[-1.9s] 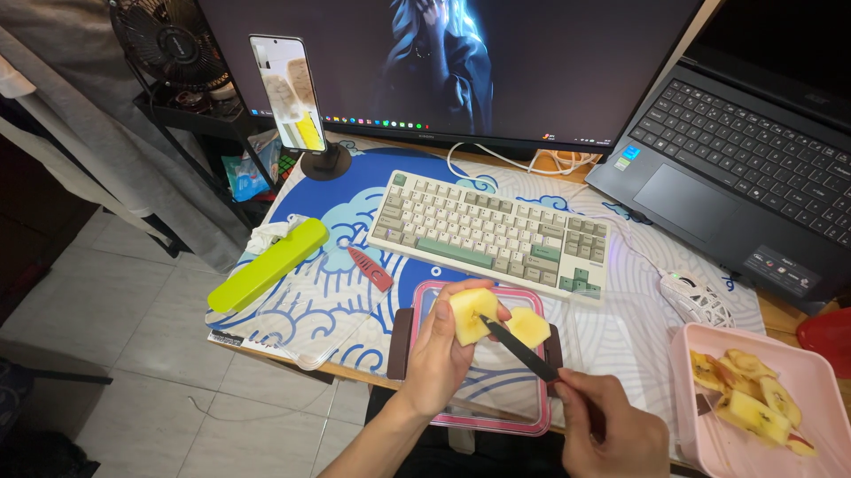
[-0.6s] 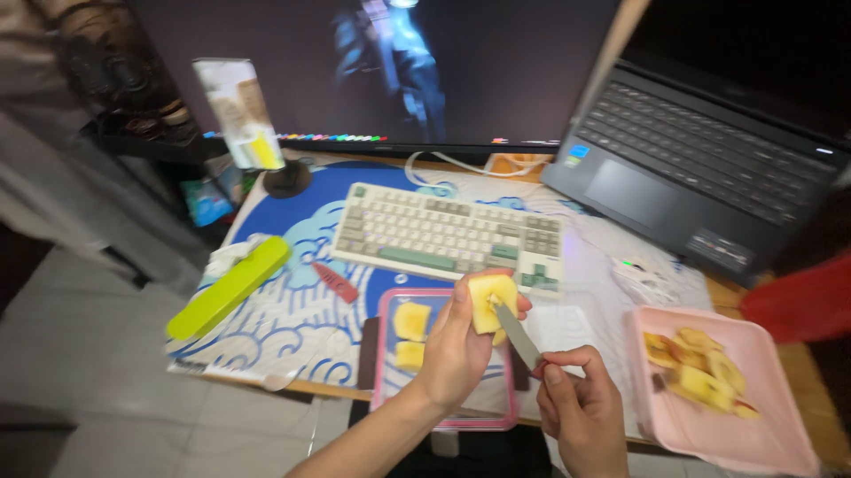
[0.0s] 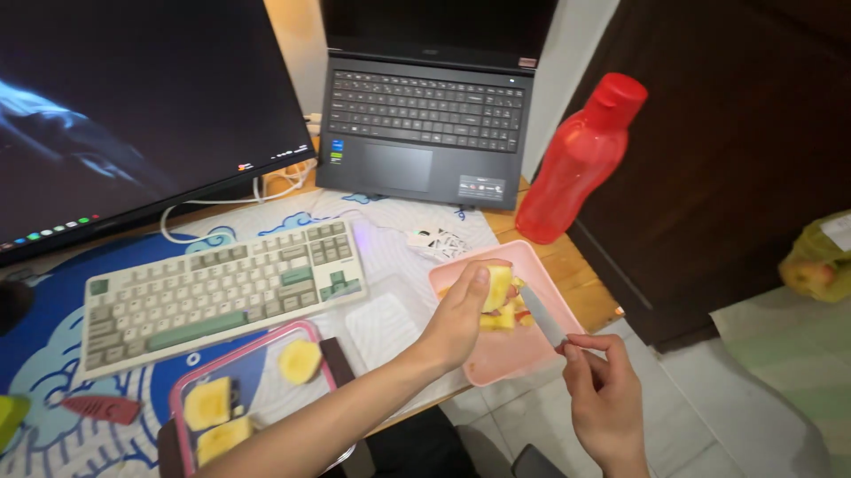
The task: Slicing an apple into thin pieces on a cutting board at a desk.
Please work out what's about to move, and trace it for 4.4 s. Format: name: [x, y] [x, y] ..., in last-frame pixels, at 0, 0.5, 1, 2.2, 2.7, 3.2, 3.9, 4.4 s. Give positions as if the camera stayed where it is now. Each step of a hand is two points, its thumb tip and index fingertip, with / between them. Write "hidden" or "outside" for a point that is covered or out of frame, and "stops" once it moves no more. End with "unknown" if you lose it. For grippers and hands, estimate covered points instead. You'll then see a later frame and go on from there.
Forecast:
paring knife with red handle: [553, 332] [567, 330] [576, 344] [504, 335] [352, 362] [285, 333] [293, 373] [344, 367]
square peeled apple chunk: [495, 287] [496, 282] [500, 280] [303, 315] [190, 421] [187, 429] [205, 409] hidden
round peeled apple chunk: [300, 361] [300, 361] [300, 361] [300, 361] [300, 361] [288, 365] [293, 402] [299, 402]
left hand: [480, 271]/[508, 272] [480, 263]/[508, 273] [485, 267]/[512, 267] [276, 311]/[311, 284] [201, 444]/[187, 393] [201, 448]/[185, 403] [222, 452]/[243, 418] [296, 440]/[288, 391]
right hand: [569, 352]/[571, 343] [579, 348]/[585, 336] [589, 361]/[597, 350] [513, 358]/[530, 342] [354, 386]/[359, 384] [285, 381]/[305, 361] [306, 404]/[313, 386] [327, 422]/[342, 388]

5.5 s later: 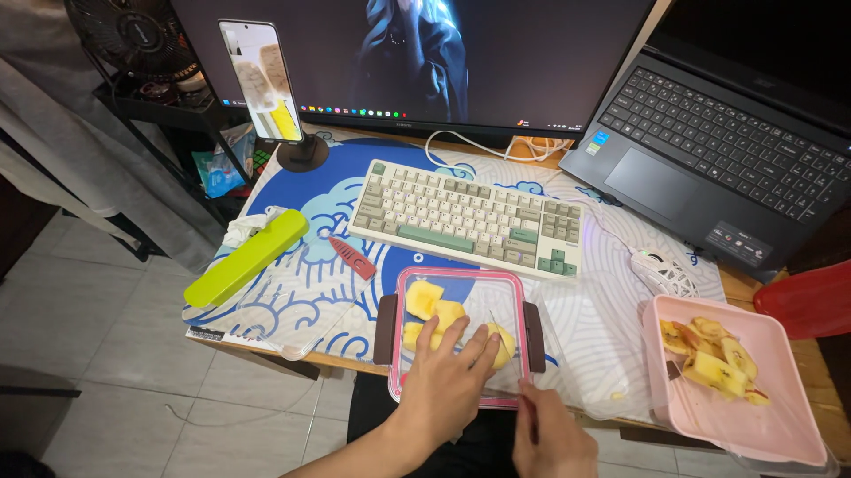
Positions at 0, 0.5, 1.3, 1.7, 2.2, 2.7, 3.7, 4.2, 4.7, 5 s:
paring knife with red handle: [528, 398] [513, 361] [501, 365] [506, 366] [497, 372] [505, 373] [568, 364] [547, 358] [563, 334] [653, 328]
round peeled apple chunk: [500, 345] [503, 348] [496, 343] [496, 343] [495, 344] [492, 344] [507, 367] [505, 364] [533, 343] [616, 343]
left hand: [486, 373]/[494, 336] [487, 374]/[492, 338] [464, 385]/[481, 349] [462, 389]/[480, 351] [467, 389]/[475, 356] [464, 365]/[450, 345] [474, 380]/[522, 340] [485, 349]/[517, 326] [526, 332]/[527, 308] [607, 334]/[609, 305]
right hand: [524, 399]/[528, 384] [517, 384]/[520, 371] [509, 390]/[513, 377] [510, 392]/[518, 379] [503, 399]/[507, 383] [507, 402]/[517, 386] [568, 393]/[591, 382] [547, 379]/[566, 364] [551, 366]/[575, 351] [650, 357]/[678, 343]

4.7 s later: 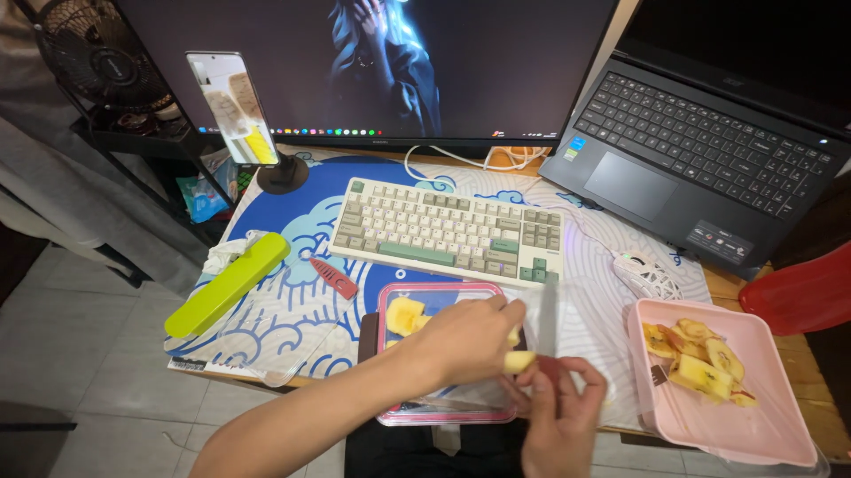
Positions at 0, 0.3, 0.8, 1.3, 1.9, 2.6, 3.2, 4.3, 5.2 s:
paring knife with red handle: [548, 345] [635, 334] [663, 345] [611, 354] [519, 354] [507, 376] [504, 381] [491, 387] [481, 392]
square peeled apple chunk: [422, 323] [422, 323] [422, 323] [422, 323] [456, 349] [473, 358] stops
round peeled apple chunk: [517, 357] [600, 351] [578, 370] [567, 350] stops
left hand: [509, 346]/[509, 321] [591, 343]/[592, 313] [578, 364]/[589, 333] [473, 327]/[490, 306] [459, 374]/[466, 319] [467, 371]/[466, 336] [474, 380]/[486, 340] [458, 389]/[468, 338] [449, 401]/[462, 352]
right hand: [538, 378]/[561, 361] [635, 365]/[662, 349] [654, 373]/[679, 364] [603, 378]/[638, 374] [520, 382]/[544, 362] [514, 398]/[523, 393] [510, 396]/[513, 388] [500, 410]/[499, 395] [492, 411]/[493, 402]

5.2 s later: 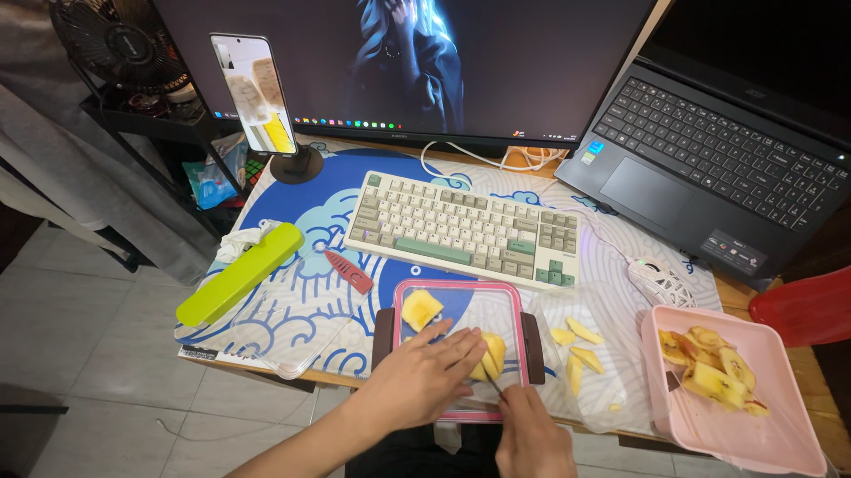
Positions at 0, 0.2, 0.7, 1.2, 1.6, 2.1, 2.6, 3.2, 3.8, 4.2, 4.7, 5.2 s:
paring knife with red handle: [495, 385] [500, 384] [570, 375] [612, 378] [644, 389] [631, 388] [533, 374] [542, 386] [510, 383] [514, 386] [500, 382] [491, 374]
square peeled apple chunk: [489, 357] [492, 358] [493, 356] [505, 361] [579, 357] [588, 353] stops
oblong peeled apple chunk: hidden hidden hidden hidden hidden hidden [429, 359] [481, 353] [478, 363] stops
left hand: [465, 392]/[481, 345] [470, 399]/[487, 339] [477, 394]/[512, 347] [490, 374]/[512, 343] [574, 377]/[598, 354] [578, 366]/[604, 340] [419, 391]/[430, 345] [479, 366]/[486, 345] [479, 392]/[472, 349] [454, 357]/[469, 326] [451, 371]/[484, 338] [449, 379]/[480, 339]
right hand: [505, 404]/[506, 396] [509, 404]/[513, 397] [576, 404]/[587, 398] [613, 409]/[628, 402] [640, 418]/[658, 412] [631, 414]/[642, 408] [541, 399]/[551, 389] [554, 412]/[565, 404] [521, 406]/[528, 396] [523, 410]/[528, 393] [503, 407]/[500, 374] [500, 407]/[491, 372]

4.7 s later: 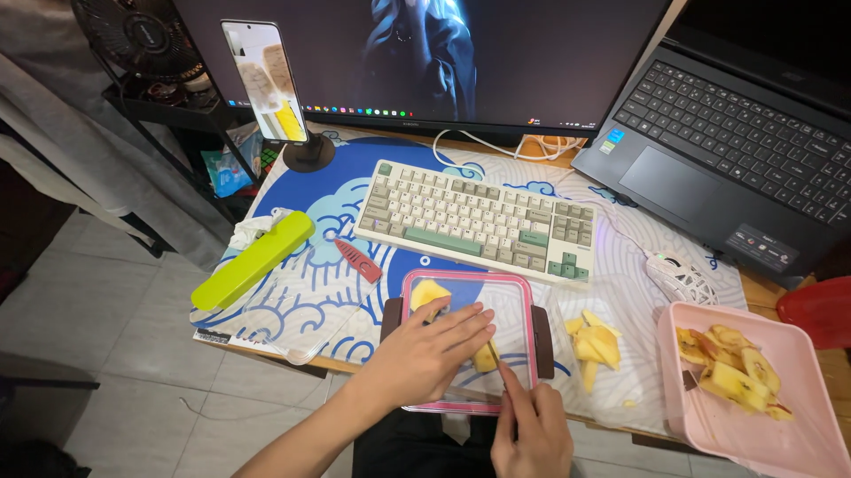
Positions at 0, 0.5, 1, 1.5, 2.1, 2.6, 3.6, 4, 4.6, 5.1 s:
paring knife with red handle: [504, 372] [495, 364] [498, 363] [491, 367] [490, 375] [548, 380] [599, 399] [494, 363] [538, 365] [507, 379]
oblong peeled apple chunk: [484, 356] [484, 352] [479, 351] [481, 352] [481, 352] [488, 355] [602, 392] stops
square peeled apple chunk: [428, 295] [428, 295] [428, 295] [428, 295] [428, 295] [428, 295] [430, 302] [430, 305] [480, 348] [465, 352]
left hand: [454, 360]/[488, 328] [452, 367]/[484, 328] [446, 354]/[475, 317] [445, 366]/[474, 334] [462, 368]/[484, 316] [470, 369]/[505, 341] [503, 324]/[518, 301] [437, 334]/[441, 292] [469, 361]/[484, 357] [438, 352]/[455, 327]
right hand: [507, 397]/[504, 364] [503, 397]/[495, 362] [503, 390]/[502, 357] [502, 398]/[495, 365] [501, 395]/[496, 364] [548, 405]/[574, 394] [603, 425]/[640, 417] [500, 388]/[523, 357] [543, 392]/[577, 369] [519, 398]/[522, 384]

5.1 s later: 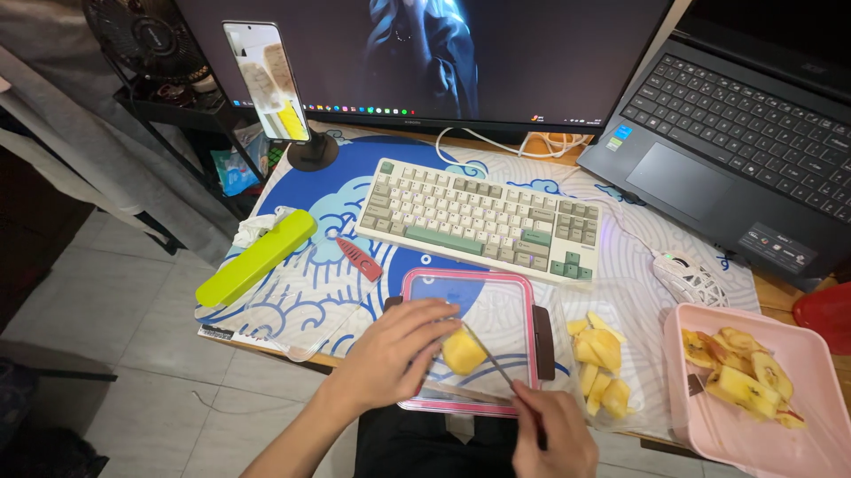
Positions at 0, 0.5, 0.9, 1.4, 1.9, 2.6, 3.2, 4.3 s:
paring knife with red handle: [507, 378] [485, 371] [487, 374] [478, 377] [472, 381] [483, 375] [551, 395] hidden
square peeled apple chunk: [464, 351] [461, 356] [460, 353] [463, 351] [458, 357] [453, 353] [456, 354] [482, 334]
left hand: [436, 351]/[453, 326] [428, 367]/[460, 332] [427, 364]/[454, 326] [423, 383]/[455, 342] [448, 378]/[462, 332] [450, 377]/[465, 303] [448, 393]/[476, 331] [469, 350]/[487, 323]
right hand: [519, 397]/[522, 384] [497, 388]/[496, 373] [500, 391]/[500, 377] [489, 393]/[487, 376] [483, 394]/[481, 379] [495, 390]/[494, 372] [562, 422]/[566, 403] [480, 347]/[501, 316]

